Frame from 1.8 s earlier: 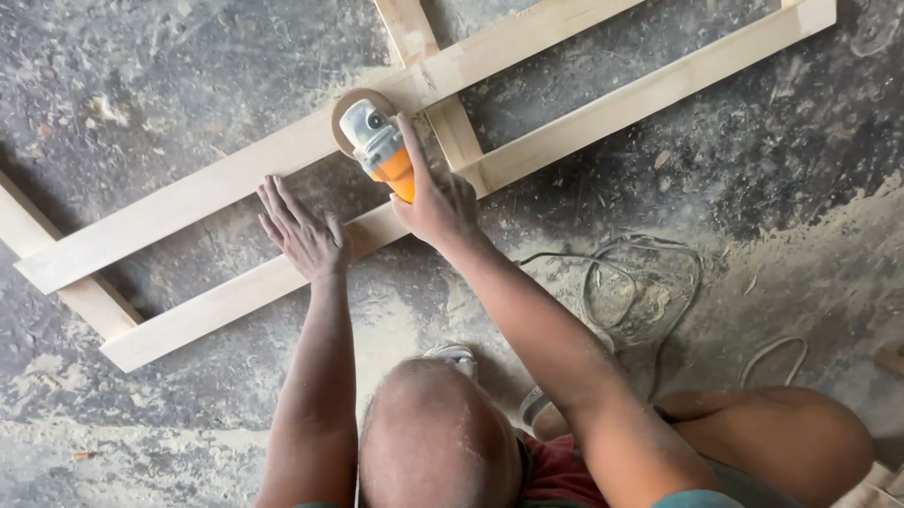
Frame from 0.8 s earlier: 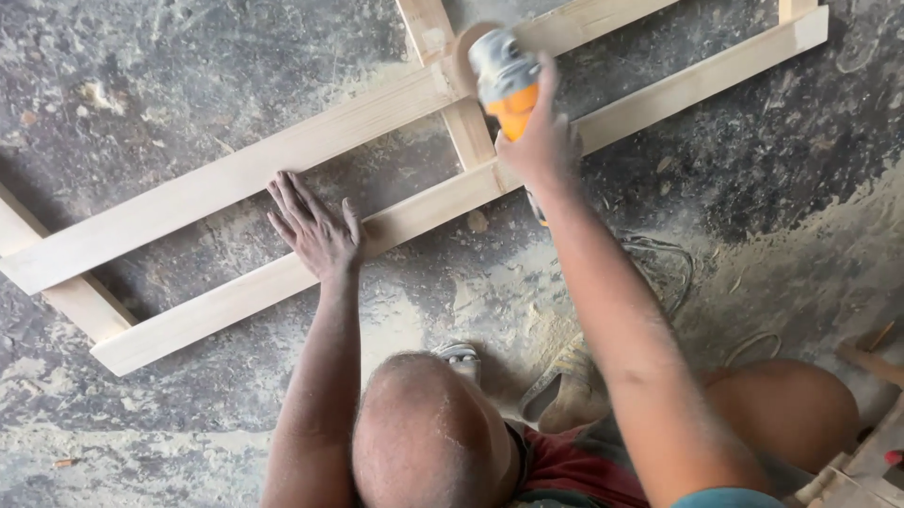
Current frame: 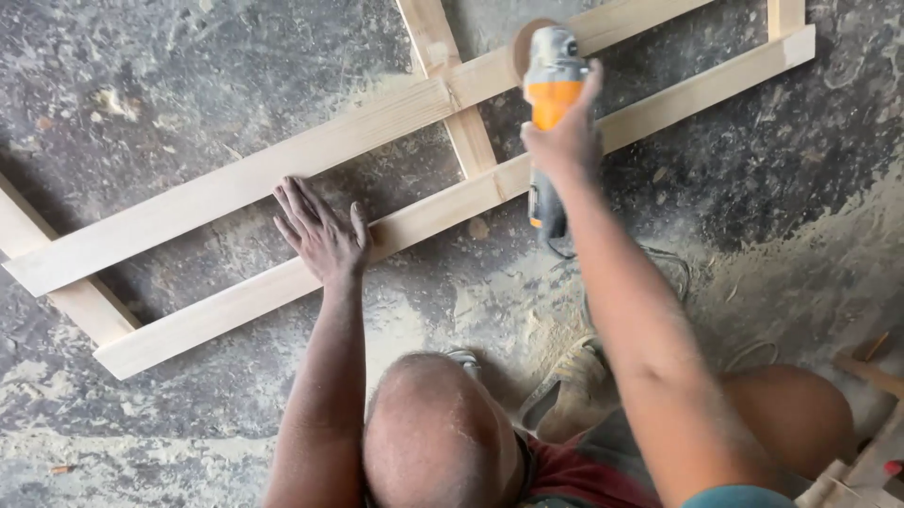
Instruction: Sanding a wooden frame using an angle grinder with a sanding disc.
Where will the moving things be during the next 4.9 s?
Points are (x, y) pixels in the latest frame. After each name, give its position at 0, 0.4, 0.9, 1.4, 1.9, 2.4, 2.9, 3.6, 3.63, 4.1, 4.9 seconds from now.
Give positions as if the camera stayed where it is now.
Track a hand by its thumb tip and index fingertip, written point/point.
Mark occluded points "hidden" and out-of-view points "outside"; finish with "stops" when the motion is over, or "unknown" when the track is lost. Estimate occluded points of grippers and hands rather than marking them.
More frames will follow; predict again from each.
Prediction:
orange and gray angle grinder: (554, 102) (493, 66) (492, 73) (488, 67) (455, 150) (619, 69) (444, 141) (442, 160) (444, 162) (638, 68) (648, 307)
wooden slatted frame: (468, 137) (468, 137) (468, 137) (468, 137) (468, 137) (468, 137) (468, 137) (468, 137) (468, 137) (468, 137) (453, 172)
left hand: (351, 204)/(294, 181) (353, 208)/(297, 184) (354, 209)/(297, 183) (351, 209)/(294, 183) (352, 212)/(298, 184) (351, 211)/(294, 188) (348, 211)/(294, 187) (350, 213)/(296, 187) (350, 213)/(296, 188) (352, 208)/(296, 183) (369, 278)/(363, 250)
right hand: (537, 134)/(591, 60) (502, 99)/(512, 11) (501, 99)/(510, 14) (499, 95)/(505, 7) (460, 172)/(474, 99) (601, 107)/(654, 31) (455, 165)/(464, 84) (456, 179)/(466, 107) (458, 183)/(464, 111) (622, 106)/(682, 35) (635, 307)/(666, 288)

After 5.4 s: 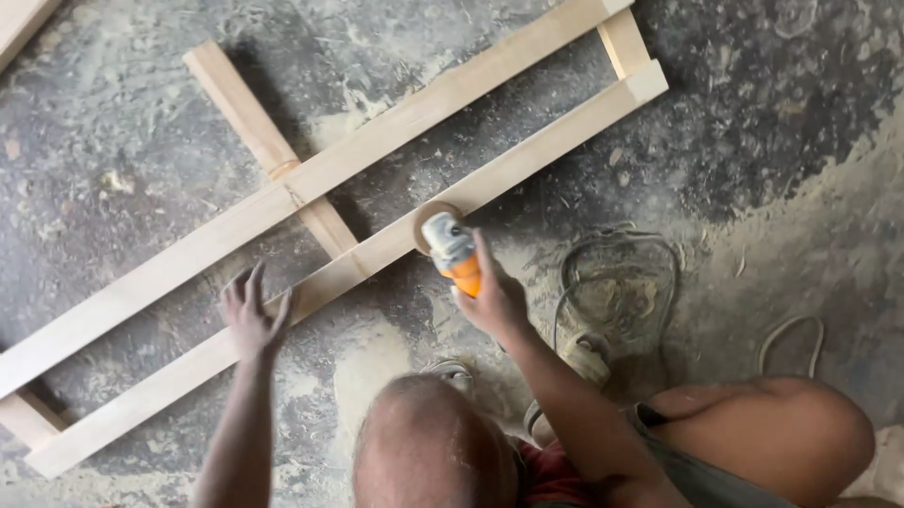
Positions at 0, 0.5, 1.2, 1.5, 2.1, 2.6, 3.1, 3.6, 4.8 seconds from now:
orange and gray angle grinder: (462, 271) (557, 209) (684, 88) (682, 107) (689, 90) (634, 132) (685, 90) (506, 217) (516, 243)
left hand: (298, 292)/(267, 262) (348, 208)/(305, 185) (356, 206)/(311, 186) (354, 206)/(311, 187) (354, 209)/(314, 189) (354, 211)/(312, 192) (355, 212)/(311, 192) (355, 219)/(311, 194) (349, 220)/(311, 195)
right hand: (466, 289)/(482, 234) (546, 219)/(580, 162) (671, 119)/(718, 61) (672, 137)/(714, 70) (678, 121)/(719, 73) (633, 157)/(660, 86) (668, 119)/(710, 78) (520, 233)/(520, 173) (519, 255)/(530, 201)

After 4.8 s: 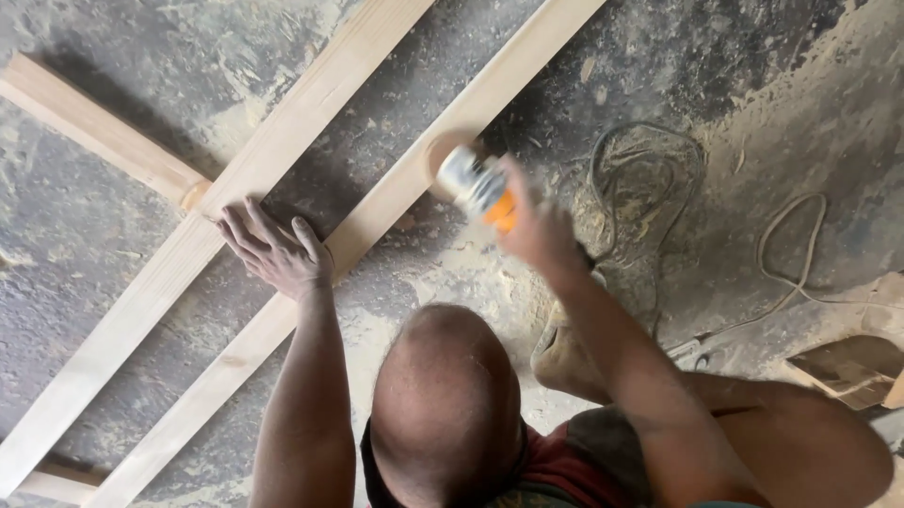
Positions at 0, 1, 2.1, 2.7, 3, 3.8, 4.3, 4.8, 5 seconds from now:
orange and gray angle grinder: (496, 206) (485, 184) (598, 65) (336, 193) (411, 119) (293, 170) (471, 21) (345, 135) (394, 102)
left hand: (303, 218)/(250, 198) (303, 217)/(253, 198) (293, 218)/(243, 202) (286, 230)/(229, 214) (281, 227)/(227, 215) (281, 239)/(226, 217) (286, 232)/(227, 216) (297, 230)/(234, 217) (293, 230)/(232, 217)
right hand: (502, 217)/(504, 156) (490, 202)/(502, 136) (591, 106)/(638, 3) (359, 210)/(326, 141) (422, 142)/(415, 52) (329, 185)/(282, 111) (467, 66)/outside (371, 151)/(327, 70) (410, 131)/(384, 37)

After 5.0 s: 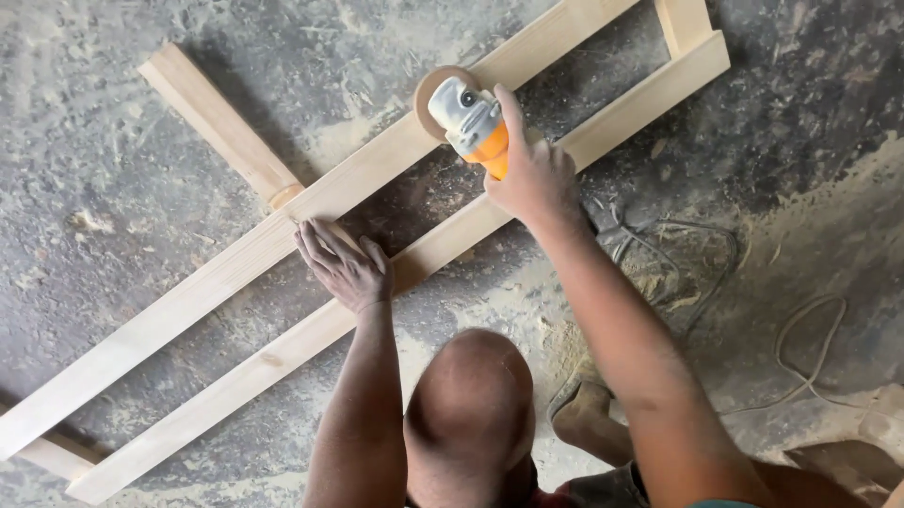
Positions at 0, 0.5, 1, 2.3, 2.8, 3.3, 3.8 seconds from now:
orange and gray angle grinder: (487, 145) (502, 121) (707, 16) (680, 5) (696, 11) (555, 79) (656, 34)
left hand: (361, 243)/(312, 222) (359, 239)/(309, 223) (361, 236)/(311, 224) (376, 238)/(327, 225) stops
right hand: (494, 172)/(494, 90) (509, 150)/(518, 59) (694, 52)/outside (640, 58)/outside (665, 56)/(713, 6) (569, 114)/(581, 20) (647, 67)/(685, 16)

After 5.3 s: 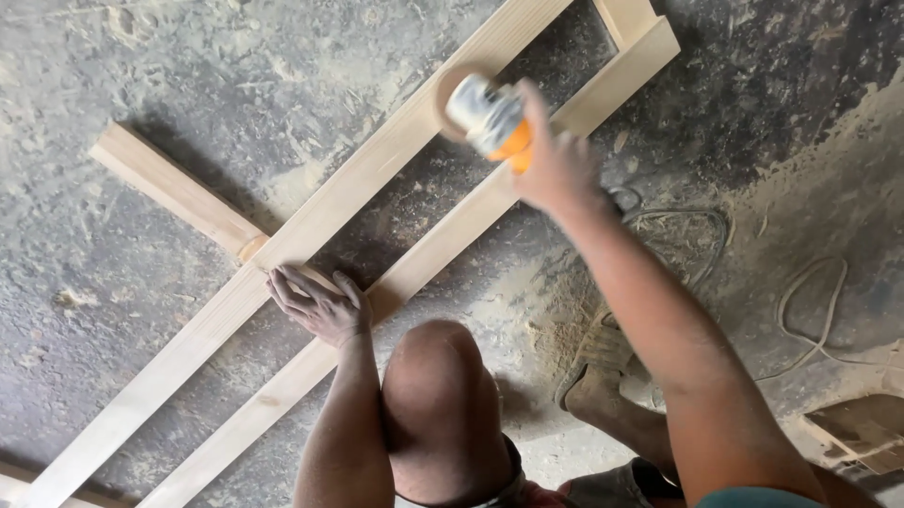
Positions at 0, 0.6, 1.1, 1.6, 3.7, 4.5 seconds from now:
orange and gray angle grinder: (510, 140) (467, 160) (499, 127) (702, 73) (886, 387) outside
wooden slatted frame: (315, 281) (315, 281) (315, 281) (315, 281) (315, 281) (141, 486)
left hand: (337, 276)/(285, 270) (334, 276)/(284, 267) (331, 273)/(279, 265) (328, 270)/(278, 263) (317, 329)/(259, 281) outside
right hand: (522, 165)/(522, 85) (477, 173)/(478, 99) (500, 141)/(508, 61) (692, 66)/(796, 9) outside outside

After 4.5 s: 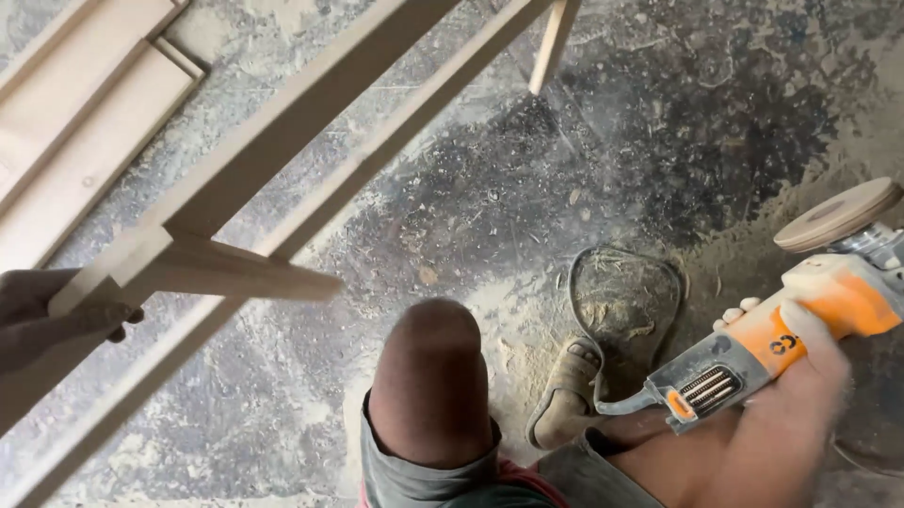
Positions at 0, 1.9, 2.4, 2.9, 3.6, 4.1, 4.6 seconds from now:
orange and gray angle grinder: (798, 322) hidden hidden (505, 202) (254, 462) (259, 479) (281, 471)
wooden slatted frame: (219, 261) (350, 230) (383, 209) (384, 207) (390, 250) (393, 254) (409, 264)
left hand: (118, 316)/(131, 315) (275, 462)/(226, 467) (300, 348)/(257, 344) (286, 452)/(306, 433) (278, 487)/(301, 434) (284, 484)/(288, 423) (279, 481)/(282, 421)

